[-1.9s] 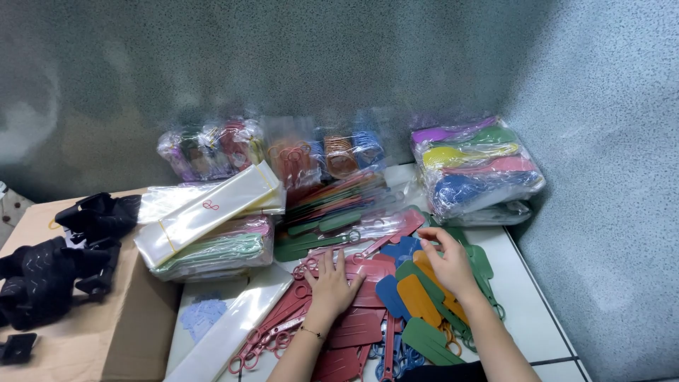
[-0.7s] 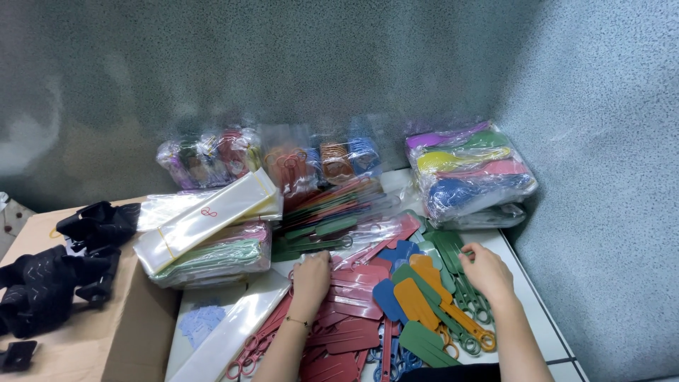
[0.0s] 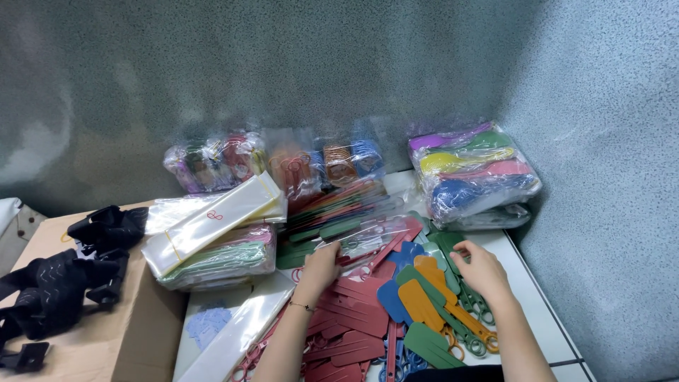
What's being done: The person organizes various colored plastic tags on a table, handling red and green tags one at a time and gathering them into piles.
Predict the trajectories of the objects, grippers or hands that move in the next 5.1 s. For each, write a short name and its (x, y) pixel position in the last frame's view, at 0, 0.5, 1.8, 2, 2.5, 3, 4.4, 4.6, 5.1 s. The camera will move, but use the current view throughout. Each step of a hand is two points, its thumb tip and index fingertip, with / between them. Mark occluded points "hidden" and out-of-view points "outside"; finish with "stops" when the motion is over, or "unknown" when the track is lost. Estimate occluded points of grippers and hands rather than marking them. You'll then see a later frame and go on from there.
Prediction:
red plastic spatula in clear sleeve: (342, 258) (339, 237) (320, 225) stops
red plastic spatula: (394, 244) (394, 244) (391, 247) (391, 247) (365, 262) (368, 257) (435, 252) (434, 251) (447, 253)
clear plastic sleeve: hidden hidden hidden hidden hidden hidden (247, 316) (246, 313) (353, 275)
left hand: (338, 271)/(338, 257) (321, 248)/(328, 231) (376, 272)/(373, 262) (380, 273)/(375, 258) (357, 277)/(359, 267) (356, 297)/(356, 277) (249, 317)/(250, 321) (241, 314)/(237, 324) (365, 262)/(367, 252)
right hand: (453, 255)/(454, 251) (449, 256)/(452, 252) (452, 271)/(464, 253) (447, 270)/(459, 253) (451, 267)/(462, 253) (428, 262)/(433, 243) (426, 249)/(418, 257) (426, 249)/(418, 257) (433, 256)/(419, 249)

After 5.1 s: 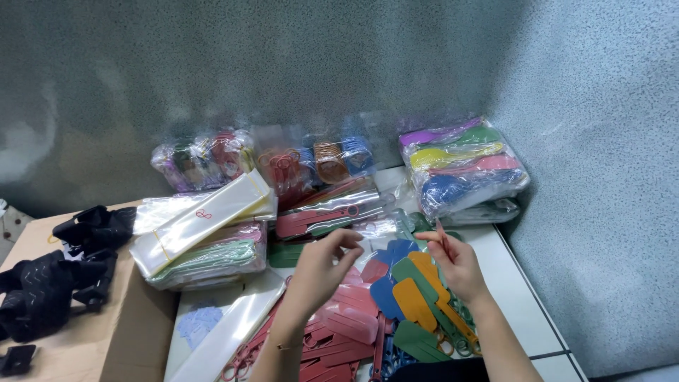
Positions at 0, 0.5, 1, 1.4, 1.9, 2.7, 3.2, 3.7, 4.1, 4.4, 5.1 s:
red plastic spatula: (443, 241) (465, 238) (444, 258) (439, 216) (406, 217) (406, 226) (422, 214) (416, 214) (422, 218) stops
clear plastic sleeve: (350, 265) (389, 250) (388, 264) (383, 227) (368, 225) (367, 229) (372, 228) (365, 230) (359, 230) (355, 230) (353, 229)
left hand: (362, 252)/(364, 243) (395, 256)/(399, 244) (388, 268)/(389, 262) (359, 240)/(358, 254) (345, 233)/(353, 228) (368, 238)/(364, 233) (354, 230)/(355, 229) (345, 230)/(346, 228) (351, 233)/(355, 225) (351, 235)/(356, 225) (350, 245)/(349, 228)
right hand: (429, 245)/(415, 239) (440, 236)/(434, 242) (421, 254)/(420, 262) (419, 214)/(412, 216) (390, 213)/(384, 219) (385, 230)/(390, 232) (419, 212)/(418, 204) (418, 212)/(414, 209) (415, 218)/(423, 218) stops

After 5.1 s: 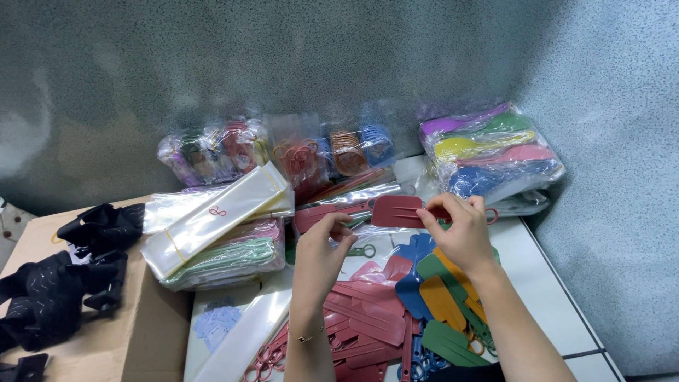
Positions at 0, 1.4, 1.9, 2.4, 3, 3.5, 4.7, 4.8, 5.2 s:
red plastic spatula: (429, 213) (425, 217) (432, 212) (428, 217) (426, 220) (408, 241) (391, 211) (397, 208) (408, 192)
clear plastic sleeve: (358, 223) (355, 223) (358, 223) (357, 225) (357, 228) (367, 252) (376, 208) (381, 203) (389, 181)
left hand: (354, 239)/(353, 221) (356, 237)/(350, 220) (361, 244)/(353, 219) (364, 245)/(355, 223) (363, 244)/(354, 222) (375, 256)/(372, 236) (369, 255)/(353, 200) (370, 258)/(352, 199) (358, 224)/(335, 200)
right hand: (419, 209)/(427, 213) (412, 213)/(421, 219) (423, 207)/(431, 212) (416, 213)/(426, 218) (413, 219)/(423, 222) (393, 241)/(404, 242) (441, 204)/(442, 227) (452, 204)/(451, 229) (484, 205)/(465, 225)

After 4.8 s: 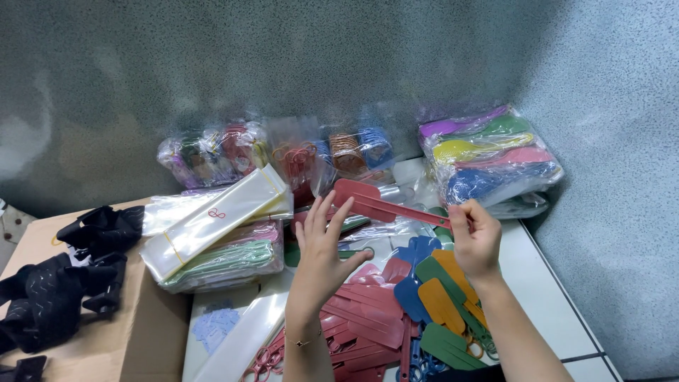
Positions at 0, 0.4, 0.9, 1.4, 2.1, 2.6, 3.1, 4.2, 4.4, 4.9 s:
red plastic spatula: (398, 210) (409, 193) (382, 232) (389, 229) (389, 231) (388, 235) (387, 219) (404, 210) (386, 217) (369, 217)
clear plastic sleeve: (382, 205) (390, 183) (380, 232) (387, 230) (387, 231) (387, 235) (386, 219) (390, 209) (386, 217) (373, 218)
left hand: (371, 260)/(353, 201) (359, 225)/(337, 202) (386, 249)/(364, 199) (377, 246)/(365, 214) (379, 247)/(367, 217) (384, 249)/(380, 223) (385, 237)/(365, 209) (371, 227)/(359, 206) (357, 225)/(363, 207) (350, 226)/(357, 210)
right hand: (454, 206)/(453, 230) (485, 207)/(467, 226) (421, 214)/(424, 231) (433, 211)/(429, 227) (439, 211)/(438, 221) (428, 223)/(430, 229) (434, 213)/(434, 223) (462, 202)/(457, 207) (432, 210)/(430, 217) (419, 225)/(417, 213)

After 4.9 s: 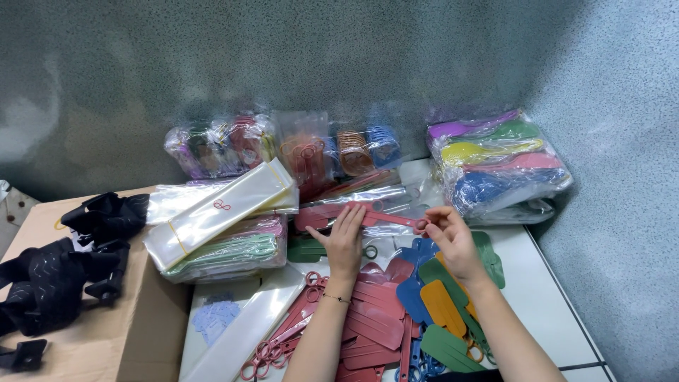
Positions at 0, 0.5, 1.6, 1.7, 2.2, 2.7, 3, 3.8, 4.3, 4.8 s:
red plastic spatula: (378, 215) (376, 217) (380, 221) (382, 221) (386, 214) (393, 214) (392, 207) (344, 205) (335, 204) (335, 204)
clear plastic sleeve: (382, 216) (380, 216) (384, 223) (384, 223) (387, 213) (390, 214) (392, 207) (353, 204) (344, 200) (344, 200)
left hand: (357, 223)/(366, 208) (357, 225)/(367, 209) (369, 228)/(380, 215) (370, 227)/(373, 212) (349, 223)/(354, 218) (346, 224)/(350, 214) (325, 224)/(314, 211) (350, 229)/(358, 214) (352, 231)/(354, 207) (356, 222)/(360, 212)
right hand: (428, 225)/(427, 214) (425, 224)/(426, 222) (416, 236)/(408, 230) (423, 232)/(419, 229) (469, 215)/(470, 203) (455, 220)/(490, 205) (451, 212)/(492, 196) (420, 225)/(429, 201) (416, 230)/(419, 210) (414, 229)/(413, 212)

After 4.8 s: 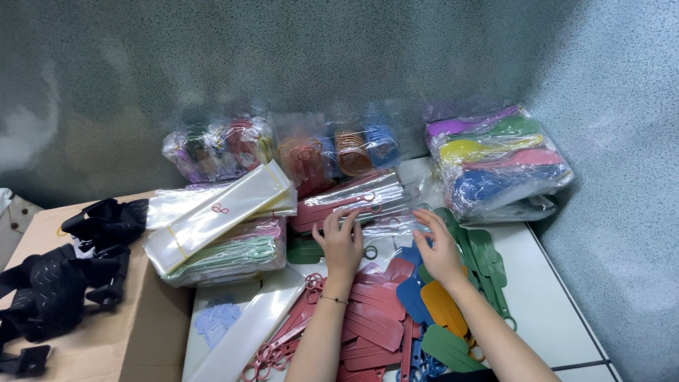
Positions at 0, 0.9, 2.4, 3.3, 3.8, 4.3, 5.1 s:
green plastic spatula in clear sleeve: (313, 250) (313, 250) (328, 252) (342, 216) (343, 197) (347, 208) (347, 208)
clear plastic sleeve: hidden (250, 323) (438, 226) (434, 226) (425, 227) (423, 229) (401, 234)
left hand: (356, 224)/(359, 214) (271, 302)/(280, 297) (340, 260)/(348, 249) (344, 212)/(349, 197) (369, 208)/(350, 182) (366, 213)/(349, 191) (406, 241)/(409, 220)
right hand: (415, 231)/(414, 213) (413, 230)/(403, 216) (510, 214)/(506, 214) (513, 215)/(510, 215) (506, 213)/(504, 213) (501, 213)/(498, 214) (463, 218)/(463, 215)

